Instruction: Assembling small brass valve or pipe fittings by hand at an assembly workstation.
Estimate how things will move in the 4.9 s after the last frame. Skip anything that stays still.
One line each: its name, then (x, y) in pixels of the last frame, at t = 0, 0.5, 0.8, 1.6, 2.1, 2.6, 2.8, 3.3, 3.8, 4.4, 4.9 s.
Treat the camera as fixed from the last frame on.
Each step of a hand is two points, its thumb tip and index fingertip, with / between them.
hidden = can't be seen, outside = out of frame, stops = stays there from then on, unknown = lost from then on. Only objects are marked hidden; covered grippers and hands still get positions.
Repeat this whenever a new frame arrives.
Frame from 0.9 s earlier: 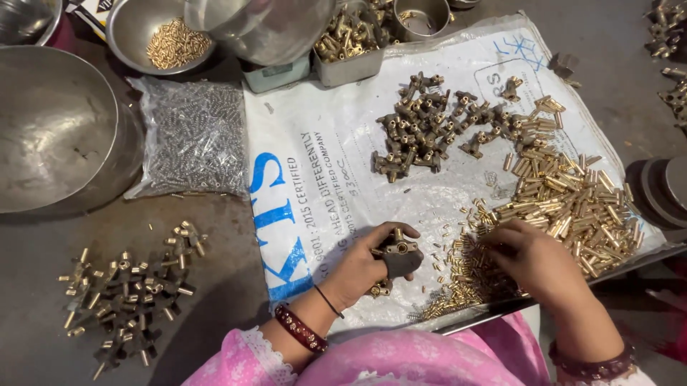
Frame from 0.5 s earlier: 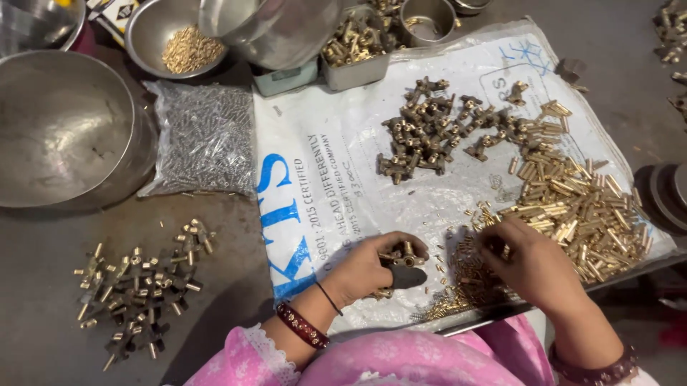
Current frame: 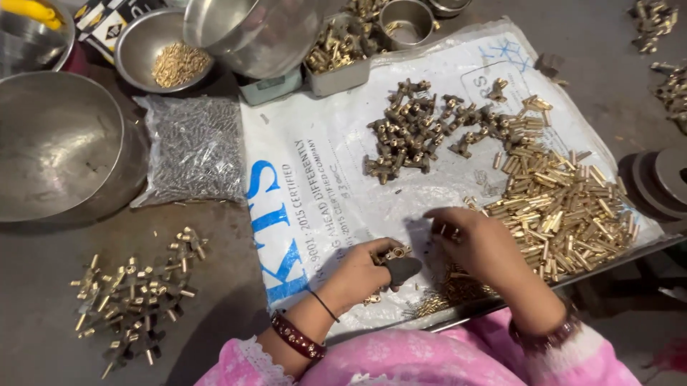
bunch of brass valve bodies: (394, 261) (391, 261) (391, 256) (386, 254) (391, 256) (385, 258) (385, 255) (389, 258) (389, 262) (394, 278) (390, 269)
left hand: (404, 270)/(411, 258) (403, 271)/(412, 260) (404, 266)/(411, 254) (393, 266)/(404, 251) (398, 269)/(404, 253) (398, 265)/(406, 256) (399, 265)/(405, 256) (400, 270)/(409, 257) (400, 272)/(407, 260) (398, 290)/(405, 275) (393, 284)/(407, 272)
right hand: (438, 241)/(429, 218) (429, 250)/(426, 238) (428, 263)/(425, 247) (419, 252)/(415, 247) (428, 248)/(417, 243) (417, 260)/(407, 258) (414, 259)/(409, 256) (418, 257)/(412, 257) (416, 250)/(406, 247) (411, 265)/(411, 258) (405, 261)/(409, 254)

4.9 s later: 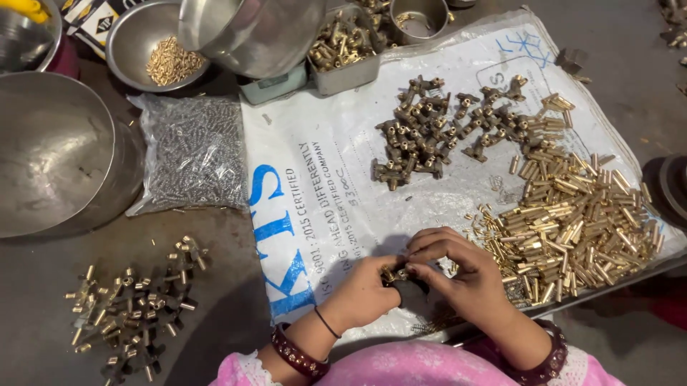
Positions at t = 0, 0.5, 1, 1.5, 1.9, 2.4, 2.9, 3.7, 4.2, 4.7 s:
bunch of brass valve bodies: (395, 274) (396, 266) (387, 261) (395, 263) (396, 268) (384, 290) (370, 270) (376, 276) (373, 274) (356, 252)
left hand: (399, 292)/(413, 278) (407, 285)/(425, 260) (398, 264)/(415, 252) (407, 276)/(419, 266) (405, 282)/(416, 270) (395, 265)/(412, 265) (370, 222)/(392, 254) (379, 241)/(395, 250) (376, 233)/(394, 240) (322, 210)/(373, 214)
right hand: (412, 271)/(417, 264) (528, 166)/(520, 161) (507, 167)/(510, 158) (428, 241)/(419, 238) (413, 261)/(413, 251) (411, 278)/(407, 271) (447, 276)/(441, 262) (403, 269)/(402, 258) (396, 262)/(402, 252) (422, 249)/(419, 243)

